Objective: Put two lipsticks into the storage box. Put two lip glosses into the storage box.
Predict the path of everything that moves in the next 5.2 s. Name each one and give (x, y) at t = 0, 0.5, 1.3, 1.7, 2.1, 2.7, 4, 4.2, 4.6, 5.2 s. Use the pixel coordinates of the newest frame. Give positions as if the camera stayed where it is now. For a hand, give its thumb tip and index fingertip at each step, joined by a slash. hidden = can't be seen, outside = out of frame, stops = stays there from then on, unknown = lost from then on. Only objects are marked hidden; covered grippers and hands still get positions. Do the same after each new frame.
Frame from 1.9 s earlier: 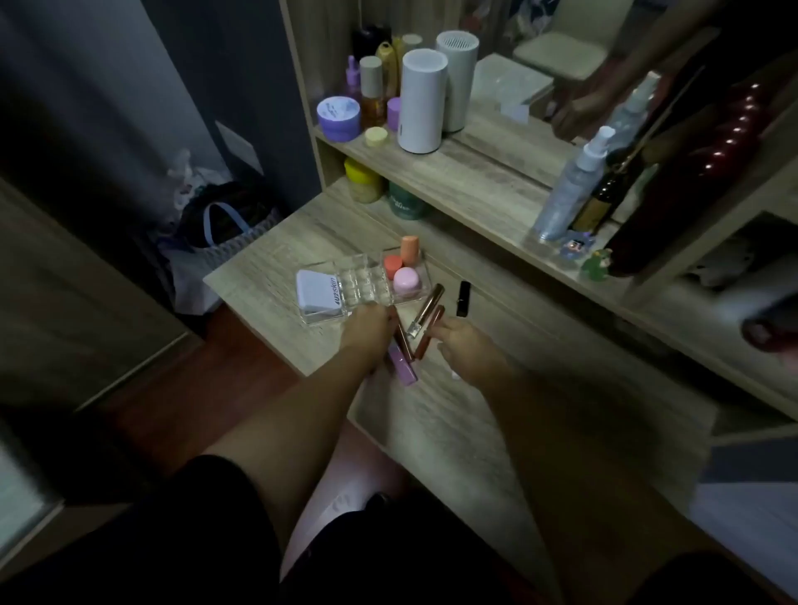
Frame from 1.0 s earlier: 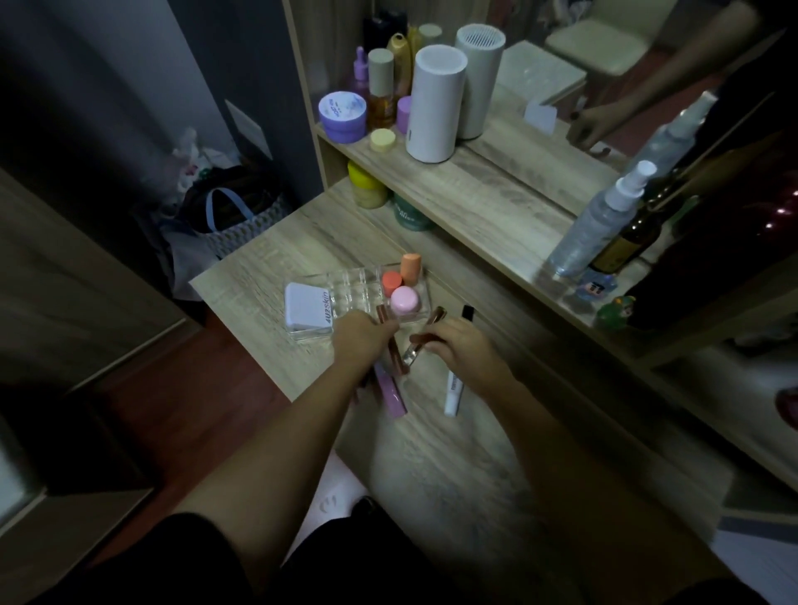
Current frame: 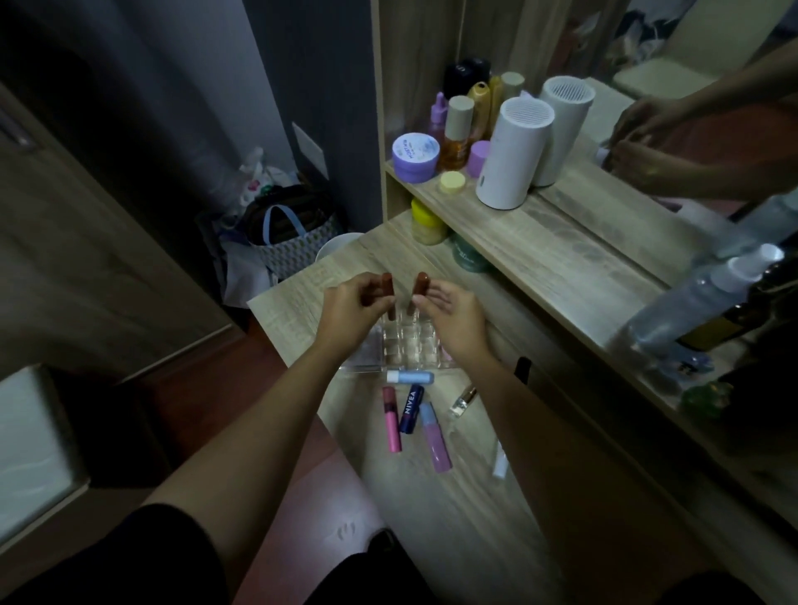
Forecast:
slim brown lipstick: (388, 293) (390, 310) stops
slim brown lipstick: (419, 289) (408, 310) stops
purple lip gloss with blue cap: (435, 437) (435, 437) (435, 437) (432, 427) (425, 404) (380, 331) (391, 331) stops
rose-gold lip gloss with silver cap: (465, 399) (465, 399) (465, 399) (463, 407) (468, 369) (441, 299) (427, 312) stops
left hand: (392, 299)/(386, 281) (391, 318)/(388, 306) (405, 387)/(405, 369) (456, 443)/(449, 429) (427, 420)/(413, 383) (385, 329)/(381, 325) (396, 331)/(385, 322) (394, 326)/(387, 319) (395, 328)/(384, 315) (395, 396)/(382, 389)
right hand: (415, 302)/(420, 284) (409, 320)/(408, 305) (465, 358)/(454, 347) (474, 398)/(459, 392) (462, 358)/(463, 327) (443, 301)/(444, 281) (434, 311)/(434, 289) (434, 305)/(433, 288) (440, 310)/(442, 288) (476, 399)/(477, 384)

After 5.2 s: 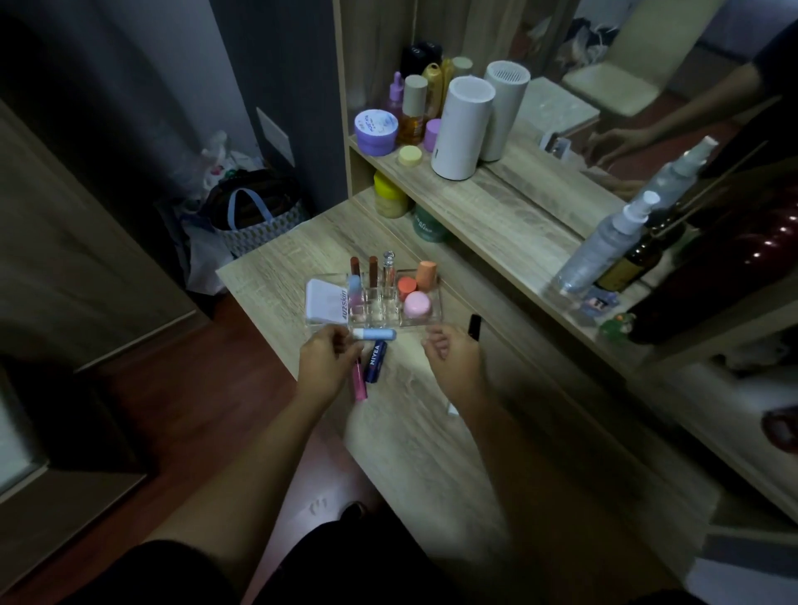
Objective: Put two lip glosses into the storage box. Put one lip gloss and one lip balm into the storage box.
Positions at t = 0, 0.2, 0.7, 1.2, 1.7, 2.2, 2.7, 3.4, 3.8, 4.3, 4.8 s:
pink lip gloss: (359, 378) (358, 370) (356, 393) (357, 284) (365, 275) hidden hidden (372, 285) stops
white squeeze tube: (453, 407) (462, 375) (421, 388) (421, 286) (404, 281) (397, 283) stops
dark blue Nivea lip balm: (375, 361) (375, 361) (375, 361) (375, 361) (375, 361) (375, 361) (375, 361) (371, 350) (350, 355) (348, 306) (356, 306)
light blue lip balm: (374, 333) (374, 333) (374, 333) (374, 333) (374, 333) (374, 333) (374, 333) (373, 331) (381, 336) (381, 308) (373, 304)
left hand: (359, 345)/(347, 340) (362, 374)/(343, 368) (374, 412)/(344, 396) (364, 276)/(366, 283) (370, 280)/(365, 268) (370, 290)/(367, 278) (373, 282)/(366, 271) (377, 358)/(363, 350) (360, 359)/(351, 352) (356, 313)/(351, 304) (359, 313)/(355, 302)
right hand: (432, 344)/(432, 332) (449, 377)/(469, 369) (419, 407)/(430, 392) (412, 289)/(416, 283) (405, 288)/(404, 280) (400, 292)/(398, 289) (398, 297)/(398, 280) (390, 339)/(388, 326) (394, 347)/(390, 332) (388, 319)/(384, 303) (376, 311)/(377, 298)

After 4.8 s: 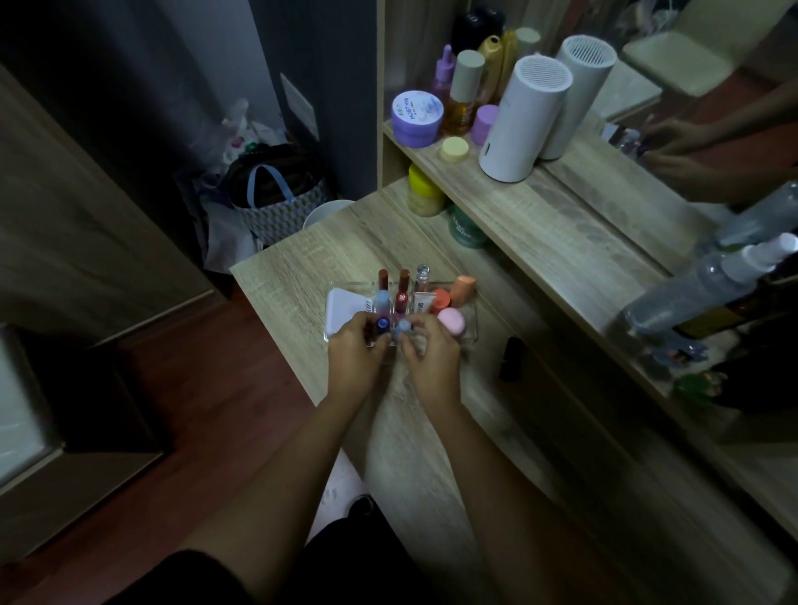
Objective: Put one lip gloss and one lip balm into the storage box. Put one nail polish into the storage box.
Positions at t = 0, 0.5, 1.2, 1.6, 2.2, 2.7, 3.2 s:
slim black cosmetic tube: (511, 358) (511, 358) (477, 340) (448, 328) (425, 324) stops
left hand: (385, 333)/(382, 319) (377, 344)/(373, 329) (396, 402)/(394, 380) (403, 418)/(403, 379) (393, 415)/(393, 377) stops
right hand: (405, 333)/(407, 318) (426, 341)/(431, 319) (474, 339)/(493, 319) (450, 332)/(459, 310) (430, 336)/(432, 314) stops

